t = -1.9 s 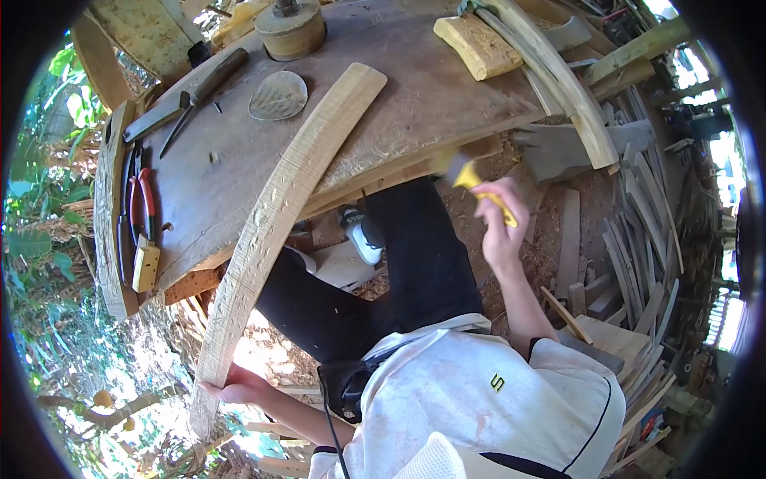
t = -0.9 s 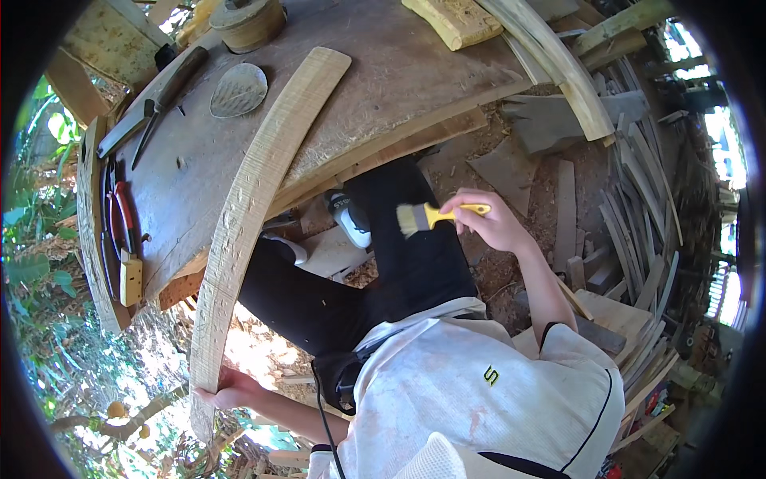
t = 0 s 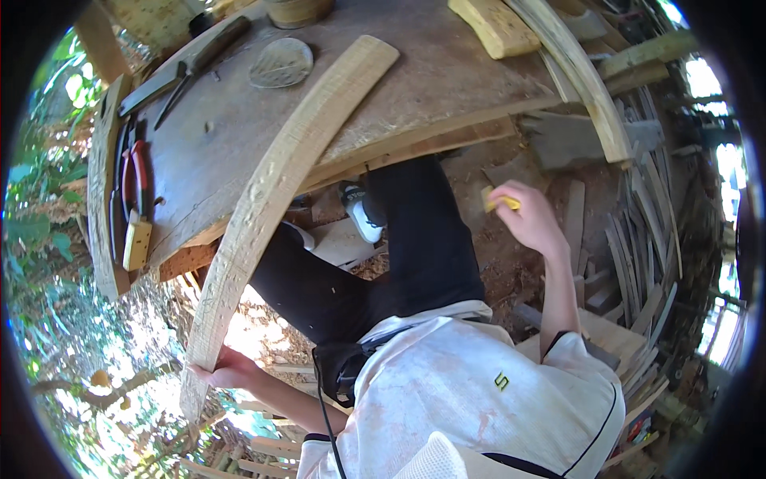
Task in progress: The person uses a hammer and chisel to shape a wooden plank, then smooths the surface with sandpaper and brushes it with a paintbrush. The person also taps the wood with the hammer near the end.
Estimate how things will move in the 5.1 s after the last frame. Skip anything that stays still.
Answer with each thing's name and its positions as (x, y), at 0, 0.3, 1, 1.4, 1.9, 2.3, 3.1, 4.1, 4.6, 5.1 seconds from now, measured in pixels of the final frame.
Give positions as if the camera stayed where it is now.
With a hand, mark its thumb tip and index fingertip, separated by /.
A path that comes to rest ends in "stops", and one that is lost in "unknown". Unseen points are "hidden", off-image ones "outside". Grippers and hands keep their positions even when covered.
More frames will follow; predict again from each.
long wooden plank: (262, 204) (259, 214) (254, 206) (239, 204) (239, 196) (264, 171) (261, 168) (263, 172) (265, 170) (243, 202)
yellow-handled paintbrush: (499, 200) (401, 205) (382, 85) (426, 32) (383, 48) (304, 174) (237, 273) (285, 156) (368, 74) (344, 97)
left hand: (189, 368)/(186, 346) (190, 374)/(186, 354) (184, 377)/(197, 366) (181, 389)/(194, 372) (189, 368)/(196, 350) (220, 320)/(237, 291) (220, 285)/(240, 262) (227, 292)/(248, 270) (222, 306)/(241, 287) (198, 369)/(214, 362)
right hand: (490, 208)/(484, 206) (433, 216)/(418, 205) (425, 62)/(410, 59) (430, 41)/(417, 34) (389, 67)/(373, 58) (316, 198)/(307, 175) (258, 299)/(248, 285) (295, 163)/(289, 158) (370, 90)/(359, 88) (377, 67)/(367, 79)

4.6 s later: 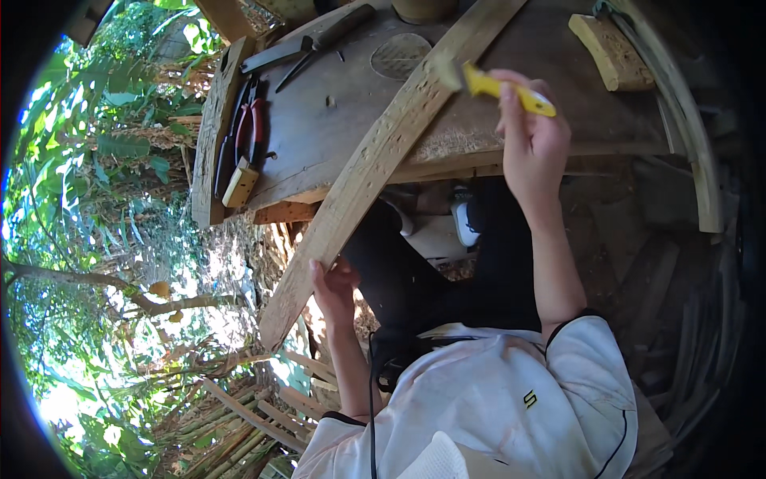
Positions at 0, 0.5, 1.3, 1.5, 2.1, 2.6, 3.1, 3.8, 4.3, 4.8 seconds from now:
long wooden plank: (379, 151) (353, 175) (335, 193) (336, 174) (346, 179) (361, 174) (368, 169) (369, 188) (367, 202) (376, 204)
yellow-handled paintbrush: (486, 84) (462, 101) (537, 45) (546, 54) (526, 59) (533, 33) (533, 22) (361, 181) (314, 295) (296, 350)
left hand: (306, 262)/(330, 250) (263, 308)/(280, 307) (222, 361)/(237, 313) (223, 358)/(236, 310) (238, 330)/(226, 297) (254, 322)/(236, 289) (261, 308)/(258, 280) (255, 315)/(277, 264) (270, 311)/(292, 257) (324, 295)/(305, 251)
right hand: (485, 100)/(476, 95) (494, 78)/(486, 88) (564, 62)/(539, 46) (564, 59)/(544, 44) (537, 55)/(526, 59) (537, 19)/(539, 30) (540, 15)/(542, 16) (368, 212)/(351, 198) (333, 292)/(314, 280) (316, 339)/(289, 330)

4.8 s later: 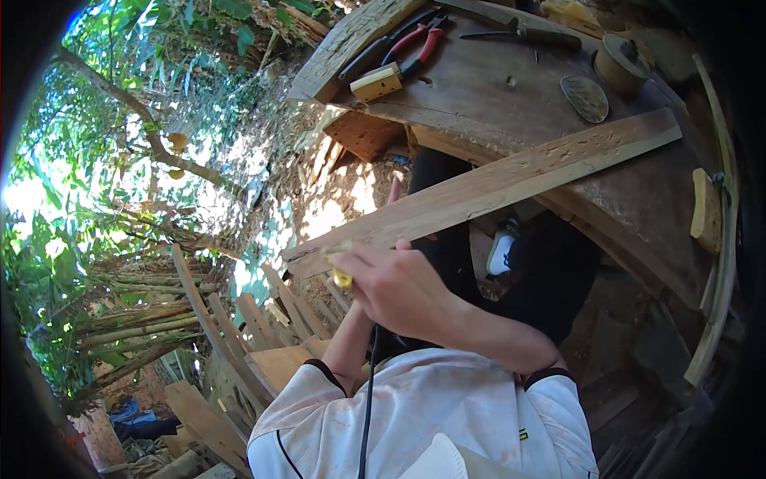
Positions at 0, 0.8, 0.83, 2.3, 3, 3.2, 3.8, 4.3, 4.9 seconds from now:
long wooden plank: (491, 187) (477, 183) (480, 184) (465, 191) (447, 173) (440, 170) (439, 173) (448, 171) (464, 168)
yellow-handled paintbrush: (340, 268) (528, 185) (562, 182) (620, 165) (652, 154) (614, 156) (651, 151) (671, 202) (682, 105)
left hand: (397, 232)/(389, 182) (397, 233)/(386, 190) (397, 235)/(387, 192) (359, 240)/(355, 200) (287, 235)/(307, 216) (277, 228)/(296, 211) (280, 226)/(296, 211) (295, 221)/(311, 208) (320, 215)/(342, 206)
right hand: (367, 268)/(348, 243) (543, 191)/(539, 185) (575, 186)/(570, 181) (627, 181)/(616, 172) (661, 159)/(653, 154) (646, 156)/(636, 150) (670, 152)/(661, 152) (698, 200)/(691, 199) (688, 100)/(687, 105)

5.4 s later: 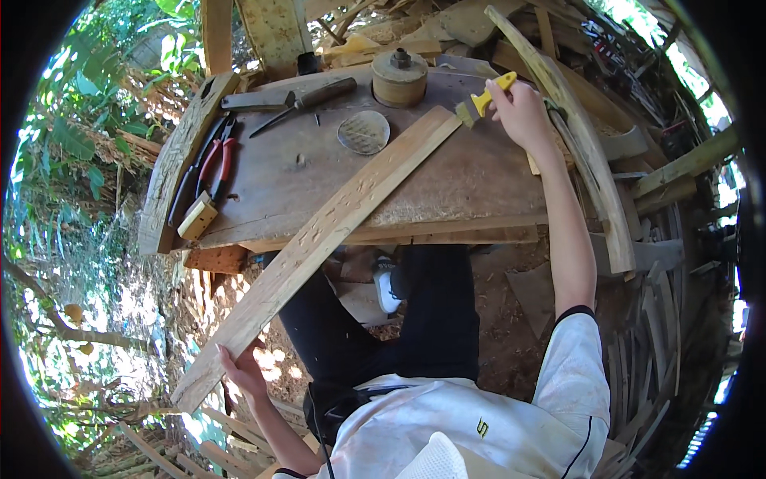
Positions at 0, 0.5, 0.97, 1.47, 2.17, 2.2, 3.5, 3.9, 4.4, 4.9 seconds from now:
long wooden plank: (311, 245) (325, 228) (335, 223) (333, 234) (354, 193) (349, 192) (355, 177) stops
yellow-handled paintbrush: (485, 99) (361, 241) (275, 289) (464, 179) (470, 178) (467, 176) (488, 172) stops
claw hammer with wooden handle: (574, 144) (574, 144) (574, 144) (574, 144) (574, 144) (574, 144) (574, 144) (569, 145) (598, 131) (592, 248)
left hand: (214, 346)/(230, 326) (247, 314)/(291, 308) (277, 315)/(303, 304) (255, 307)/(296, 304) (301, 227)/(339, 259) (300, 226)/(337, 259) (379, 173)/(361, 122) (321, 247)/(288, 203) (299, 176)/(299, 169) (321, 119)/(308, 123)
right hand: (492, 83)/(499, 92) (380, 242)/(378, 231) (288, 308)/(280, 291) (494, 189)/(492, 174) (515, 198)/(515, 185) (508, 202)/(506, 189) (539, 258)/(541, 246) (580, 183)/(596, 171) (596, 165)/(591, 161) (563, 267)/(553, 255)

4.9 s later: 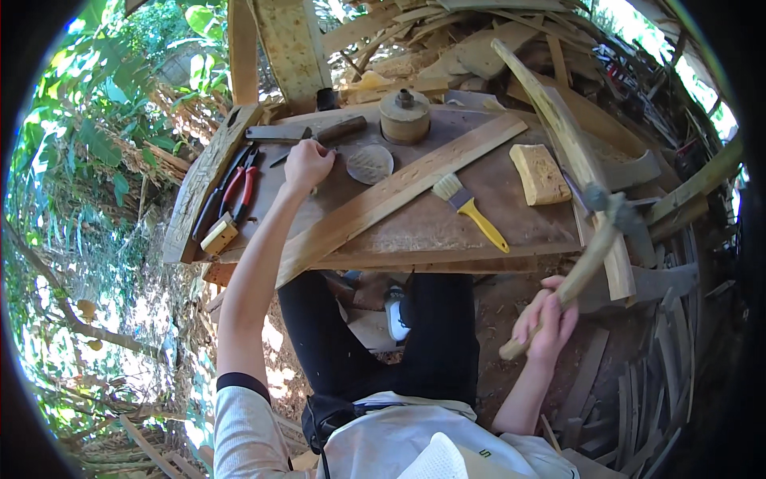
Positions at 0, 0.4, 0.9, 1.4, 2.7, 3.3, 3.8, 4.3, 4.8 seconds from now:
claw hammer with wooden handle: (578, 273) (490, 293) (484, 256) (470, 262) (462, 262) stops
small dark metal nail: (334, 152) (330, 169) (314, 234) (358, 208) (385, 195) (385, 195) (384, 196) (371, 190) (408, 172)
left hand: (335, 153)/(323, 156) (328, 172)/(323, 170) (314, 239)/(314, 231) (353, 210)/(352, 206) (380, 201)/(379, 196) (381, 201)/(382, 193) (380, 203)/(380, 194) (369, 195)/(368, 189) (403, 176)/(405, 171)
right hand: (552, 294)/(544, 282) (473, 320)/(468, 318) (482, 270)/(467, 276) (464, 286)/(457, 276) (446, 282)/(442, 269) stops

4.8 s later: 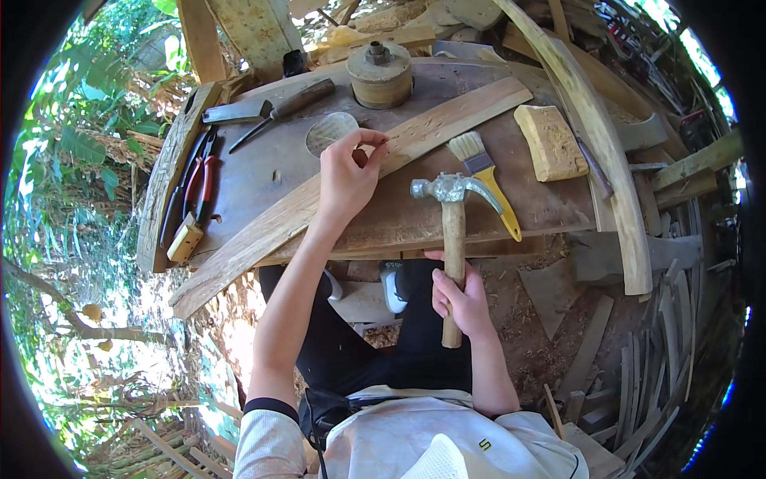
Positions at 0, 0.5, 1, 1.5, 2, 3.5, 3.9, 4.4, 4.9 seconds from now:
claw hammer with wooden handle: (454, 249) (455, 249) (456, 248) (457, 247) (452, 188) (459, 192) stops
left hand: (382, 147)/(384, 140) (387, 152)/(387, 144) (387, 153)/(388, 146) (386, 152)/(389, 141) (391, 154)/(381, 113) (389, 155)/(387, 143) stops

